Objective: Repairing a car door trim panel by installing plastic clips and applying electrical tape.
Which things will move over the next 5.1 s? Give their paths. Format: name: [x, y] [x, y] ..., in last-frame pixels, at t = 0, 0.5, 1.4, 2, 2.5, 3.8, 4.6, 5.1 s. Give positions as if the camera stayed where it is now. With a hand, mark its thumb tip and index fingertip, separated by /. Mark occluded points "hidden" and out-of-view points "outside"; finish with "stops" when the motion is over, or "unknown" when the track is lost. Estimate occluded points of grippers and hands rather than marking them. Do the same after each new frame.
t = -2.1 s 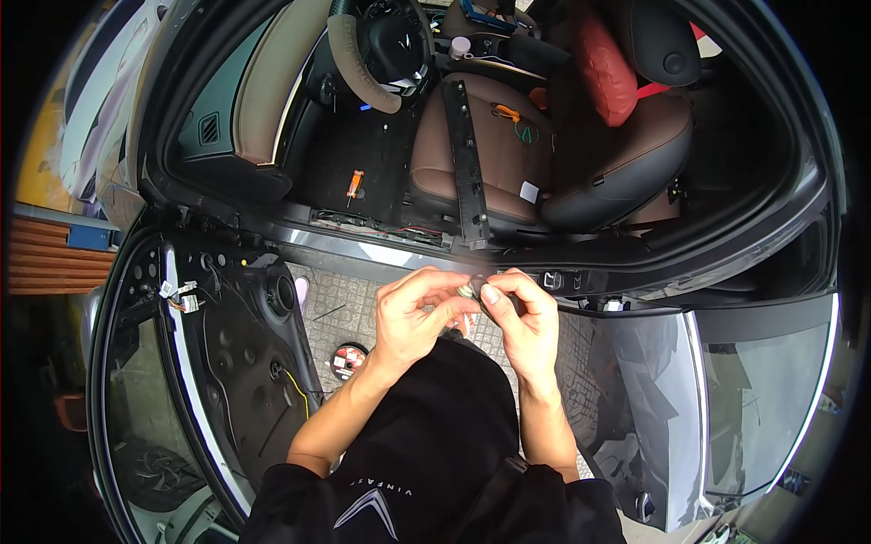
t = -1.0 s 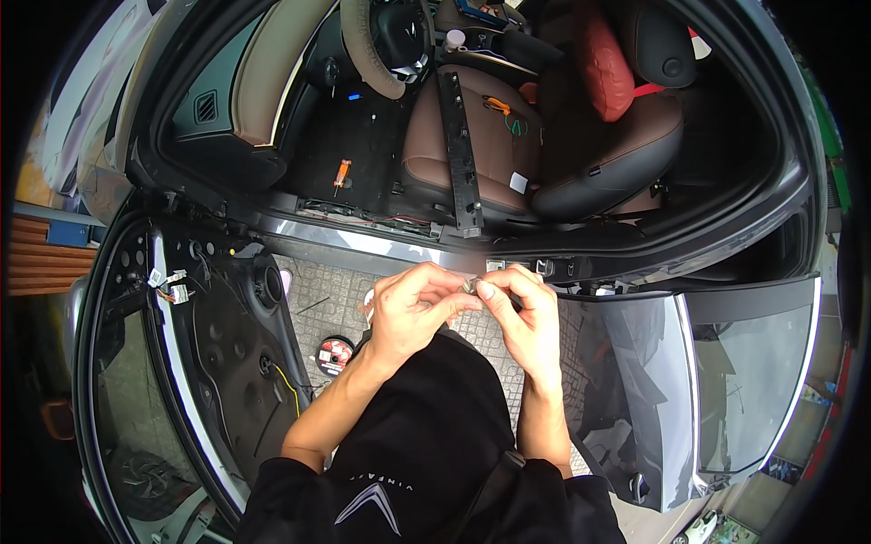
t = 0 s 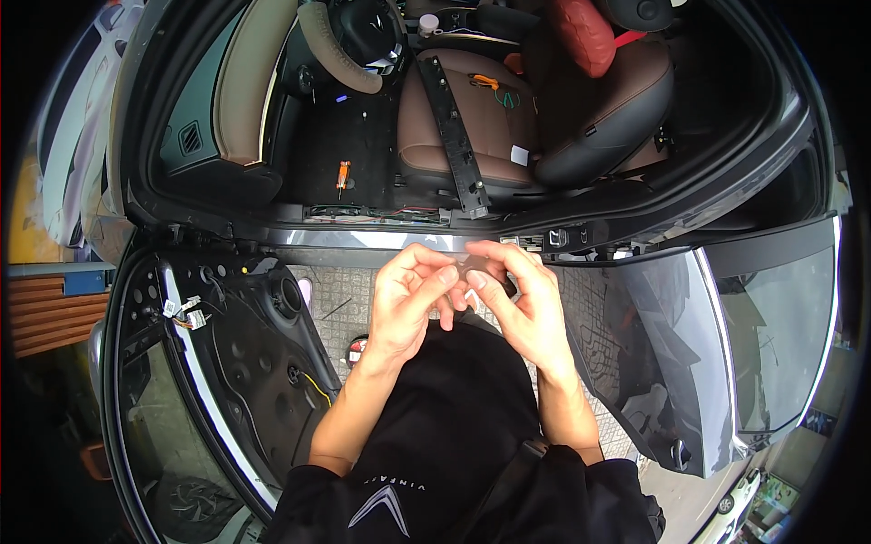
black electrical tape roll: [501, 282] [515, 288] [514, 294] hidden hidden [450, 266] [501, 138] [493, 140]
small white plastic clip: [460, 276] [467, 287] [465, 282] [476, 282] [475, 276] [430, 277] [438, 151] [454, 131]
left hand: [450, 273]/[449, 267] [449, 276]/[459, 278] [454, 272]/[464, 287] [464, 274]/[481, 293] [461, 275]/[474, 277] [429, 271]/[420, 274] [430, 142]/[444, 155] [443, 127]/[451, 130]
right hand: [471, 280]/[476, 260] [473, 298]/[470, 271] [473, 298]/[480, 268] [482, 295]/[480, 273] [485, 289]/[485, 273] [438, 288]/[436, 276] [495, 142]/[505, 127] [457, 141]/[461, 128]

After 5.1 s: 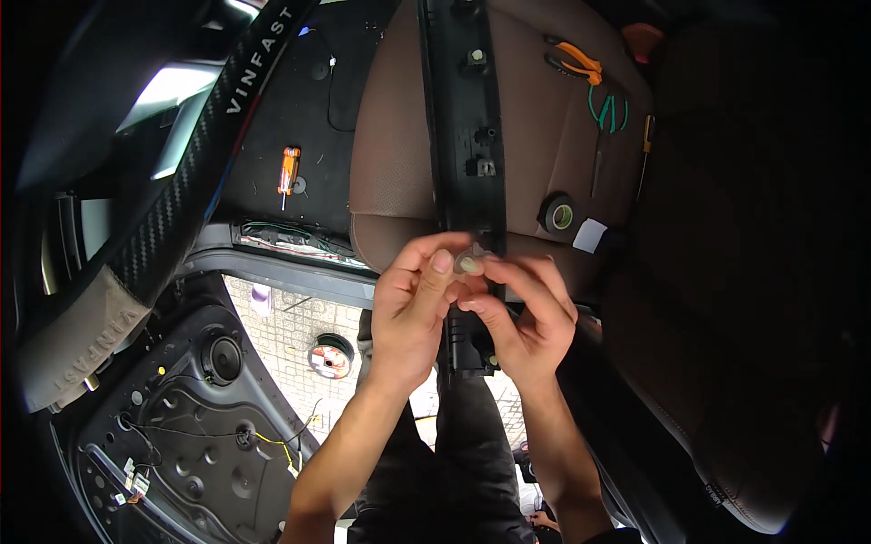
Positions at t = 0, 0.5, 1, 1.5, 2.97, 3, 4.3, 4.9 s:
small white plastic clip: [470, 262] [504, 245] [505, 244] [499, 245] [507, 254] [507, 254] [492, 190] [493, 180]
left hand: [438, 254]/[465, 239] [484, 253]/[491, 230] [481, 252]/[493, 224] [474, 250]/[482, 219] [489, 265]/[497, 244] [490, 264]/[496, 245] [447, 200]/[425, 149] [445, 204]/[428, 146]
right hand: [468, 296]/[492, 260] [494, 258]/[506, 239] [499, 255]/[508, 238] [484, 261]/[498, 240] [495, 269]/[509, 257] [494, 270]/[508, 259] [490, 201]/[499, 195] [489, 185]/[501, 175]

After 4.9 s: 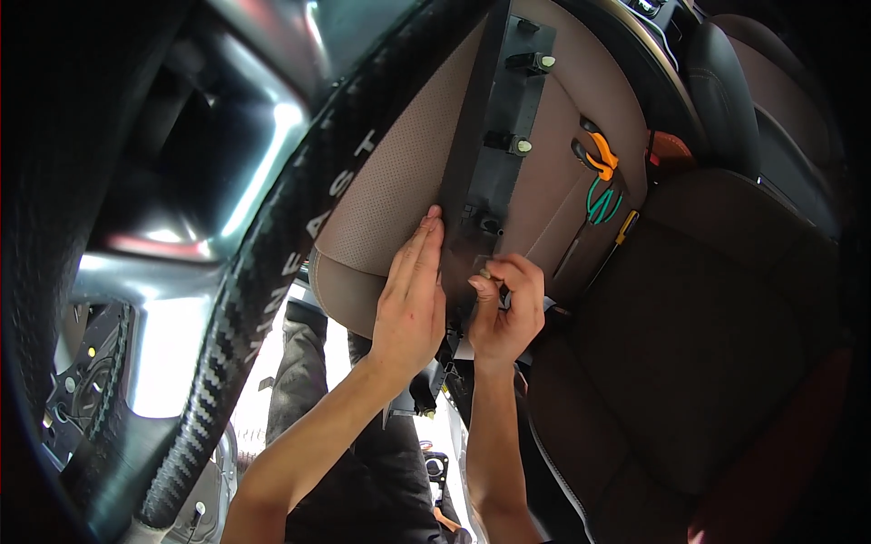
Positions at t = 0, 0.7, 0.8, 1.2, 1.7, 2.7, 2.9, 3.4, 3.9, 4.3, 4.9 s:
black electrical tape roll: [520, 292] [520, 292] [520, 292] [520, 292] [520, 292] [513, 356] [523, 348] [536, 357] [531, 359] [537, 380] [537, 404]
long black plastic trim panel: [476, 224] [472, 226] [470, 225] [426, 275] [415, 269] stops
small white plastic clip: [486, 275] [487, 255] [486, 251] [411, 322] stops
small white plastic clip: [523, 146] [523, 146] [523, 146] [523, 146] [507, 302] hidden hidden hidden hidden [546, 382] [558, 411]
left hand: [428, 278]/[433, 219] [433, 276]/[441, 217] [433, 273]/[438, 216] [397, 346]/[385, 295] [429, 280]/[430, 217] [518, 359]/[522, 329] [526, 369]/[527, 363] [523, 365]/[530, 353] [510, 377]/[522, 353] [506, 369]/[518, 331] [508, 397]/[512, 371]
right hand: [477, 270]/[493, 266] [480, 257]/[484, 245] [481, 259]/[490, 242] [496, 269]/[519, 243] [463, 302]/[482, 280] [499, 363]/[537, 338] [506, 379]/[539, 363] [512, 383]/[539, 370] [513, 371]/[522, 358] [542, 383]/[542, 374] [521, 390]/[523, 384]

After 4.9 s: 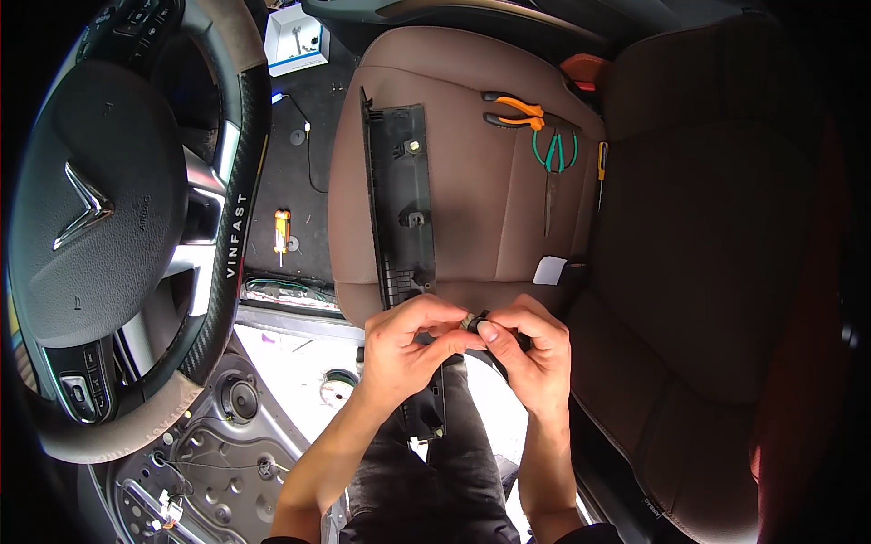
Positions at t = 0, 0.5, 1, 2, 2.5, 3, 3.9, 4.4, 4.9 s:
black electrical tape roll: [506, 340] [507, 338] [502, 353] [397, 538] outside hidden hidden hidden hidden
small white plastic clip: [471, 322] [467, 324] [457, 336] [375, 532] outside outside outside outside outside
left hand: [472, 338]/[463, 313] [464, 344]/[466, 319] [445, 327]/[459, 323] [366, 537]/[374, 523] outside outside outside outside outside
right hand: [480, 329]/[484, 324] [467, 330]/[481, 319] [466, 355]/[480, 336] [376, 540]/[383, 531] outside outside outside outside outside

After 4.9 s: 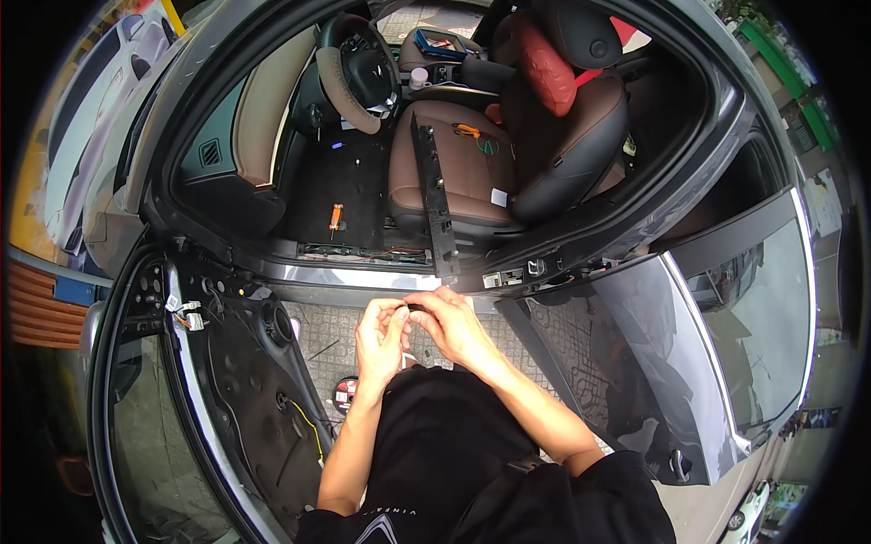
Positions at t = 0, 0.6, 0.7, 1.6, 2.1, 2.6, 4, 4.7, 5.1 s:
black electrical tape roll: hidden hidden hidden [477, 247] [471, 179] stops
small white plastic clip: [408, 310] [405, 311] [402, 305] [410, 217] [414, 179] [448, 156] [436, 163] stops
left hand: [404, 311]/[404, 305] [404, 303]/[399, 302] [403, 298]/[401, 298] [353, 295]/[358, 308] [414, 176]/[414, 182] [443, 156]/[444, 156] [421, 164]/[412, 145] stops
right hand: [414, 316]/[410, 300] [412, 318]/[410, 313] [411, 316]/[410, 309] [479, 249]/[479, 235] [467, 184]/[471, 175] [446, 165]/[450, 158] [436, 168]/[437, 160] [433, 165]/[437, 162] [432, 162]/[433, 159]

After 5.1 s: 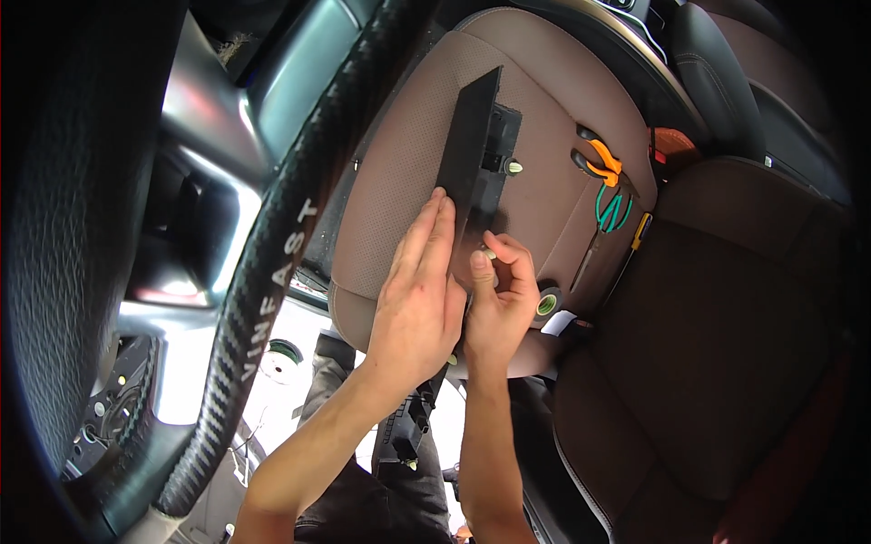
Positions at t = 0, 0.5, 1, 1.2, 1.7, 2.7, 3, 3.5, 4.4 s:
long black plastic trim panel: [463, 279] [454, 285] [460, 285] [464, 280] [469, 274] [432, 290] [417, 289] stops
small white plastic clip: [514, 167] [514, 167] [514, 167] [514, 167] [514, 167] [514, 167] [514, 167] [514, 167] [491, 232]
left hand: [440, 276]/[441, 199] [427, 268]/[429, 194] [437, 268]/[428, 197] [445, 268]/[429, 198] [435, 267]/[433, 194] [424, 268]/[425, 197] [408, 259]/[416, 201] [413, 264]/[419, 199] [432, 268]/[431, 198]
right hand: [472, 252]/[482, 237] [482, 268]/[492, 235] [475, 264]/[488, 243] [477, 265]/[487, 243] [481, 261]/[496, 237] [469, 267]/[476, 257] [468, 276]/[477, 255] [470, 262]/[470, 256] [493, 237]/[508, 224]

